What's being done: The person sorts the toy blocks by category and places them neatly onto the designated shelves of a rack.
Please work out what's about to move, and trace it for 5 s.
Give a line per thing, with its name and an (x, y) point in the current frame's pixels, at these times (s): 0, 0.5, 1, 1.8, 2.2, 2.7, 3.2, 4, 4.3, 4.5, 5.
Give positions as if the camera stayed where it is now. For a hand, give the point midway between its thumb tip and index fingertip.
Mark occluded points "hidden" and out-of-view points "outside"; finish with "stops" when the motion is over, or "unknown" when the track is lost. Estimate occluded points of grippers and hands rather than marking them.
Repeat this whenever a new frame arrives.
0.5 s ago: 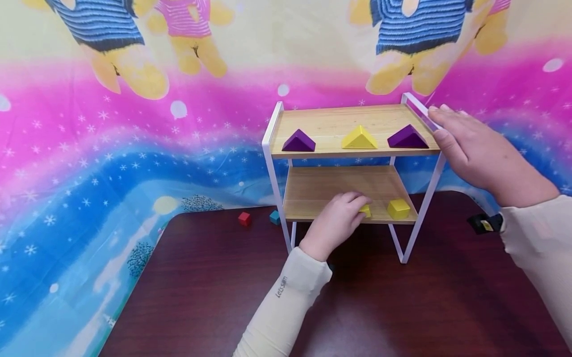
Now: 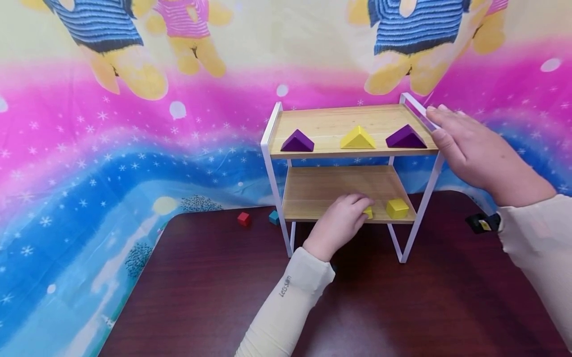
left hand: (376, 210) (375, 210) (373, 209) (362, 215) (351, 218) (337, 219) (320, 218) (286, 208) (273, 206) (269, 206) (266, 212)

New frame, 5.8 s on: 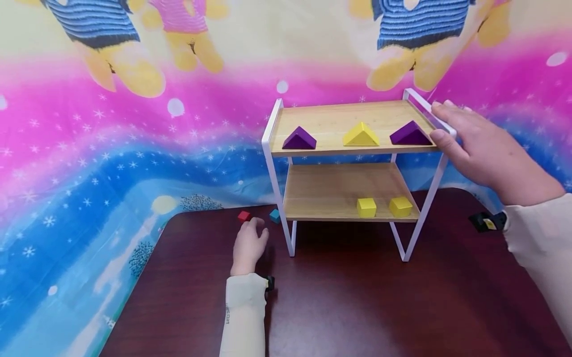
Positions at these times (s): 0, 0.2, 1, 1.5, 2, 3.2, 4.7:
left hand: (268, 227) (270, 227) (270, 219) (273, 214) (279, 213) (286, 213) (280, 223)

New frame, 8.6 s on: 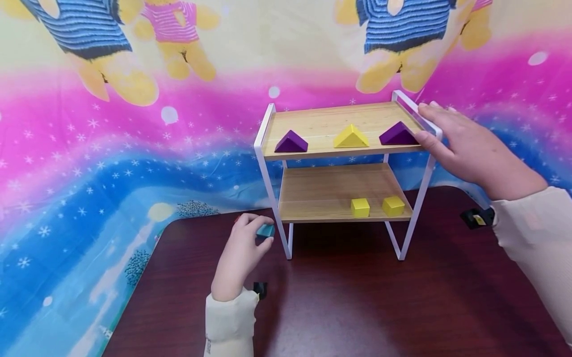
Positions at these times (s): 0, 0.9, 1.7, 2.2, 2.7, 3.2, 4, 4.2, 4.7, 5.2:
teal cube: (265, 230) (279, 226) (294, 218) (301, 217) (308, 215) (319, 211) (325, 206) (327, 206) stops
left hand: (276, 232) (288, 227) (302, 220) (308, 218) (316, 216) (326, 213) (333, 206) (335, 206) stops

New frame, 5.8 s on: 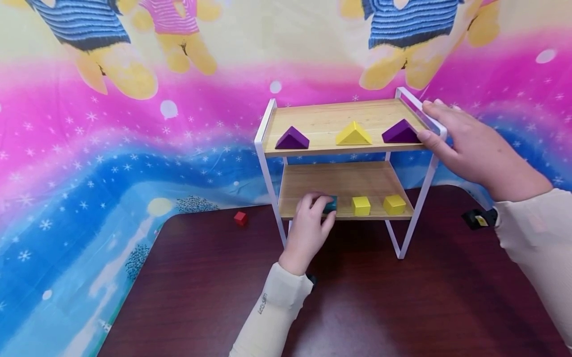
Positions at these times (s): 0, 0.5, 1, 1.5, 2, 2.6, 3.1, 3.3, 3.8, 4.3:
left hand: (338, 207) (335, 211) (330, 217) (320, 219) (308, 219) (288, 214) (274, 212) (271, 212) (264, 213) (254, 213)

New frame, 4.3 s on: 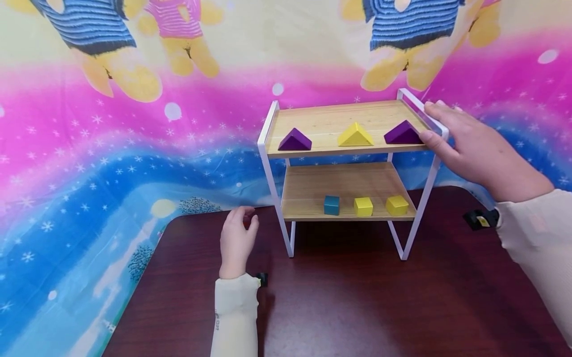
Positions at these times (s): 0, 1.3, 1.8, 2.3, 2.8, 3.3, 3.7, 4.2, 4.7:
left hand: (257, 214) (248, 219) (246, 219) (244, 217) (249, 217) (251, 217) (251, 218) (250, 223) (250, 226)

